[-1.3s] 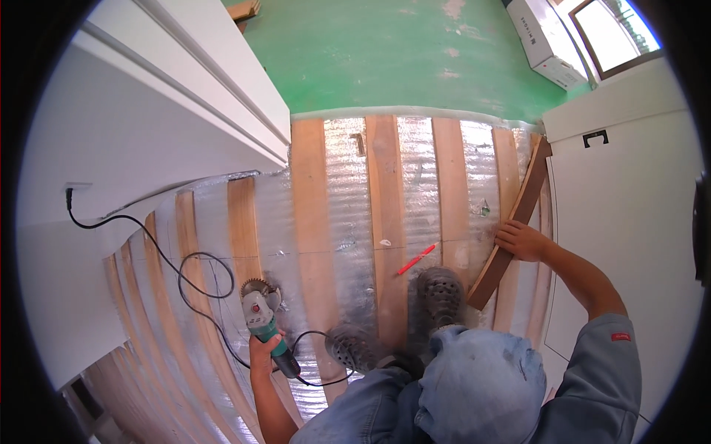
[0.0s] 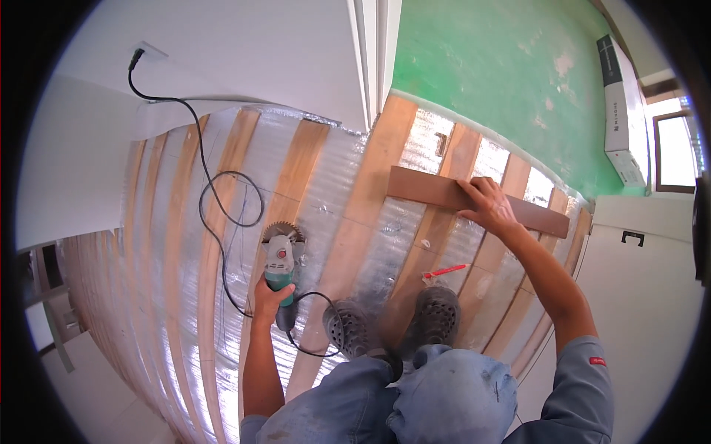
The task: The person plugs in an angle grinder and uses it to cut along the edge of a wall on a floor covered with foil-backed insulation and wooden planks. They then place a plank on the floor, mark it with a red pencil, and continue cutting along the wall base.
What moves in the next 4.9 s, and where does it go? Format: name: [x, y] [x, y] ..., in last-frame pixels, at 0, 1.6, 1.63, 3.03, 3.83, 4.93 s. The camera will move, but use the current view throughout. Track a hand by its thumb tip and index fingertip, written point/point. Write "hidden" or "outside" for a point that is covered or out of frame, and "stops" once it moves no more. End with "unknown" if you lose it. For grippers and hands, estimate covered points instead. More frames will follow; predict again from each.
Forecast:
green angle grinder: [281, 273] [282, 276] [281, 274] [274, 277] [267, 277] [279, 276]
dark brown floor plank: [480, 201] [453, 180] [454, 180] [474, 157] [478, 120] [478, 120]
red pencil: [444, 271] [444, 271] [444, 271] [444, 271] [434, 272] [465, 162]
right hand: [464, 214]/[462, 182] [423, 183]/[424, 159] [424, 182]/[425, 158] [437, 155]/[439, 132] [445, 276]/[441, 268] [464, 166]/[465, 157]

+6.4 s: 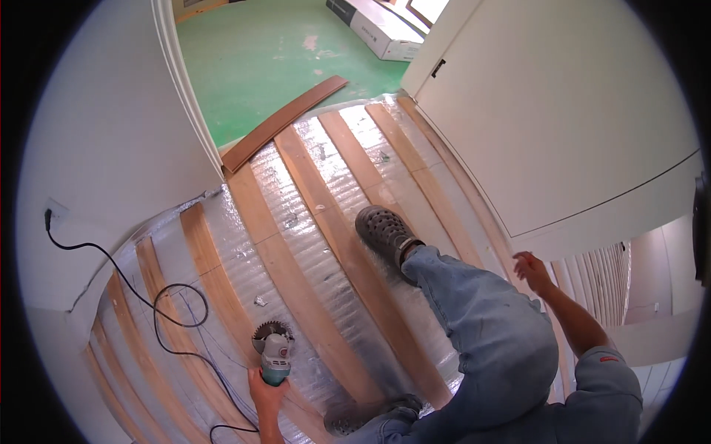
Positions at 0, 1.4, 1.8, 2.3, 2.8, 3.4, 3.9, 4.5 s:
green angle grinder: [273, 366] [270, 361] [267, 361] [270, 360] [271, 359] [267, 360] [265, 371] [400, 221]
red pencil: hidden [630, 264] [615, 304] [559, 295] [549, 280] [558, 236] [506, 211] [492, 230]
white door: [578, 128] [560, 131] [570, 168] [545, 166] [321, 134] [315, 60] stops
left hand: [285, 379]/[267, 372] [282, 377]/[264, 364] [280, 378]/[263, 363] [282, 375]/[264, 363] [285, 376]/[267, 363] [280, 378]/[264, 364] [281, 385]/[263, 374] [419, 233]/[393, 232]
right hand: [520, 258]/[514, 259] [624, 249]/[619, 247] [603, 286]/[598, 274] [537, 286]/[529, 273] [528, 275]/[523, 265] [543, 233]/[541, 224] [502, 213]/[503, 210] [493, 227]/[491, 222]

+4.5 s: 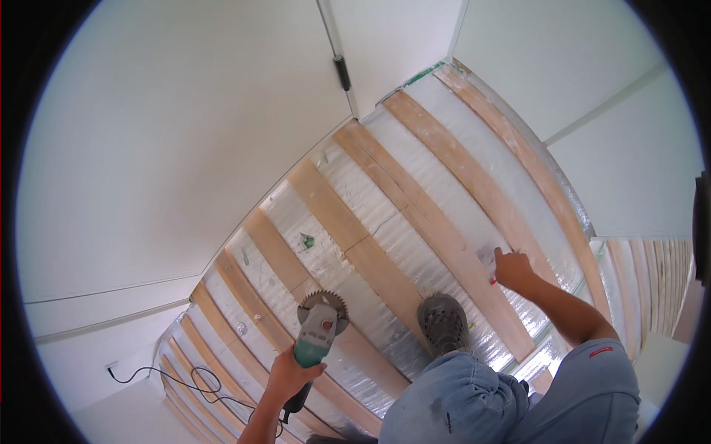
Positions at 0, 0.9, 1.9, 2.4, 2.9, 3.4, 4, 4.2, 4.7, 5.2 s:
green angle grinder: [312, 344] [439, 196] [398, 192] [393, 169] [393, 168] [391, 167] [389, 165] stops
red pencil: [494, 281] [510, 268] stops
left hand: [324, 366]/[309, 352] [459, 195]/[447, 198] [416, 191]/[410, 191] [386, 165]/[397, 167] [372, 167]/[401, 164] [368, 160]/[396, 160] [396, 154]/[394, 162] stops
right hand: [499, 270]/[500, 259] [450, 256]/[454, 242] [420, 236]/[422, 224] [404, 209]/[406, 203] [403, 211]/[408, 205] [398, 207]/[404, 198] stops

